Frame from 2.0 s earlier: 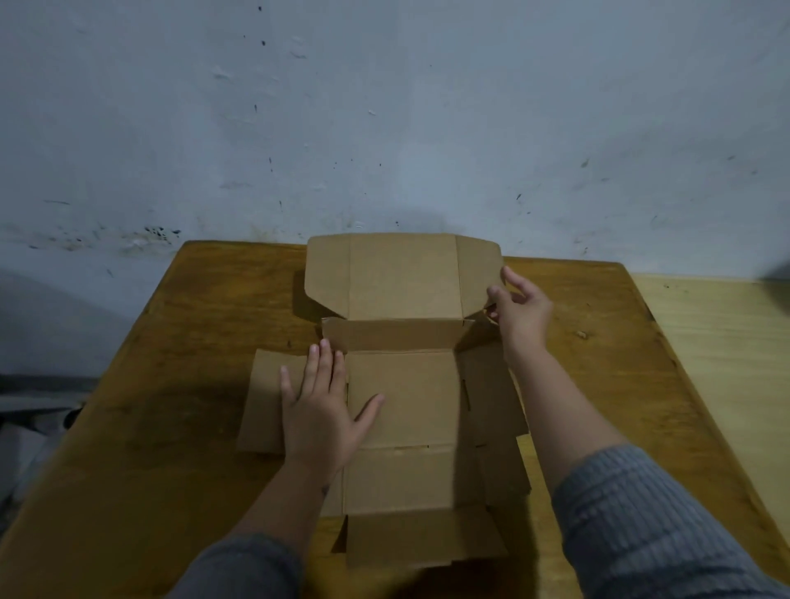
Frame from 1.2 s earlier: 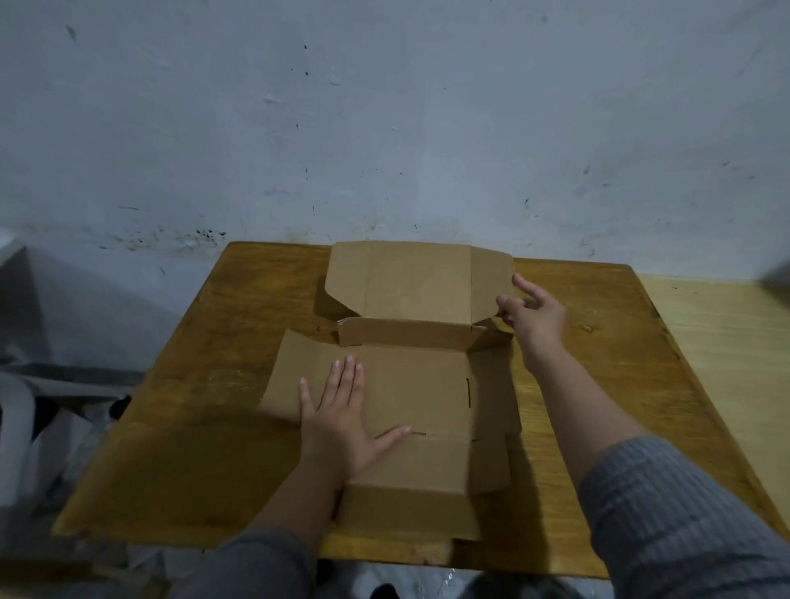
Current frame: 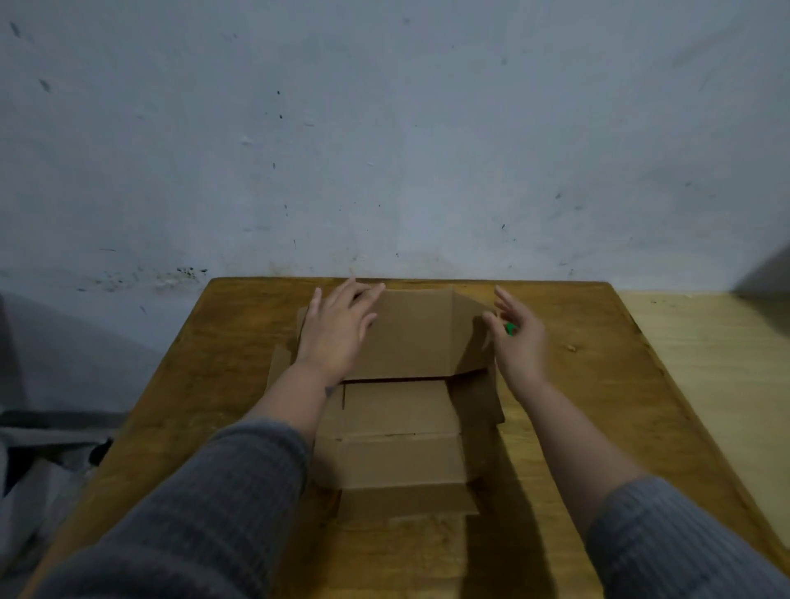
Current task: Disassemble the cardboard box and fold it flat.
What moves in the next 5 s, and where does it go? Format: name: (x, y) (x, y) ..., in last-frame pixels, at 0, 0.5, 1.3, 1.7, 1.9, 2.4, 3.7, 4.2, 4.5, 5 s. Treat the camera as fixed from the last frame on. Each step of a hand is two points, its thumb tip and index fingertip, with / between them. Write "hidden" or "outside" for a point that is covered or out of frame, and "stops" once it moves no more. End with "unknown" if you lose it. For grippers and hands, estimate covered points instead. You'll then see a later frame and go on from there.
brown cardboard box: (397, 395) (396, 426) (389, 432) (392, 426) (391, 410) (395, 413) (392, 399) (379, 405) (373, 406) (366, 410)
left hand: (369, 308)/(379, 279) (361, 362)/(382, 345) (380, 434)/(380, 392) (373, 441)/(376, 397) (378, 429)/(376, 387) (378, 428)/(376, 389) (389, 437)/(370, 385) (388, 436)/(369, 385) (387, 439)/(368, 388) (328, 447)/(309, 402)
right hand: (486, 312)/(495, 287) (466, 353)/(458, 344) (474, 468)/(458, 459) (472, 450)/(468, 410) (474, 422)/(467, 388) (479, 477)/(471, 442) (498, 404)/(491, 384) (455, 422)/(442, 377) (436, 429)/(429, 389) (435, 428)/(428, 391)

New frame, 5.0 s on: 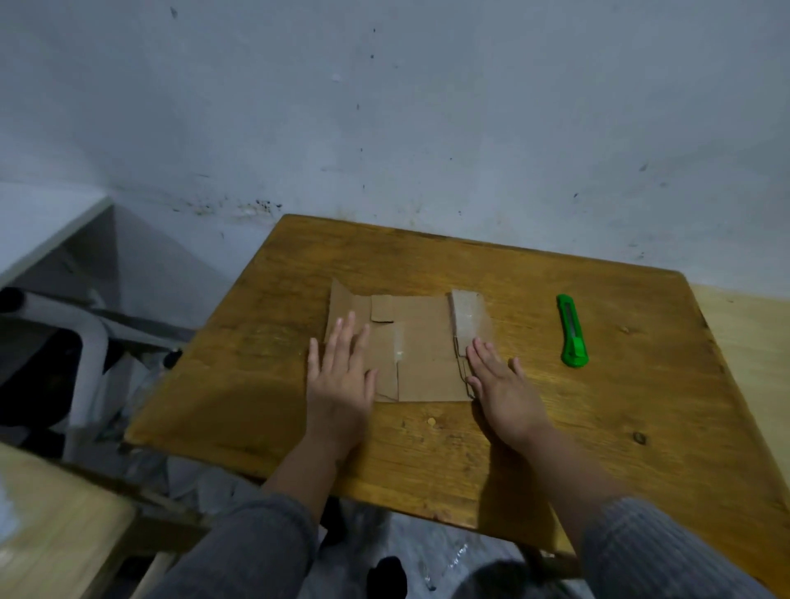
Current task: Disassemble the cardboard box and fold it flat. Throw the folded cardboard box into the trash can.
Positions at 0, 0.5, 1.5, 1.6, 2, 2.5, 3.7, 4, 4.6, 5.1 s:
brown cardboard box: (411, 346) (411, 345) (442, 337) (443, 338) (445, 338) (440, 340) (439, 339) (459, 346) outside outside
left hand: (373, 369)/(362, 328) (369, 357)/(334, 315) (437, 370)/(482, 318) (440, 366)/(464, 311) (449, 353)/(450, 325) (447, 346)/(443, 319) (435, 331)/(412, 303) (456, 347)/(438, 310) outside outside
right hand: (472, 374)/(471, 341) (471, 377)/(471, 341) (471, 374)/(470, 341) (471, 374)/(473, 342) (469, 353)/(474, 316) (458, 335)/(458, 308) (462, 331)/(464, 305) (487, 346)/(485, 307) outside outside

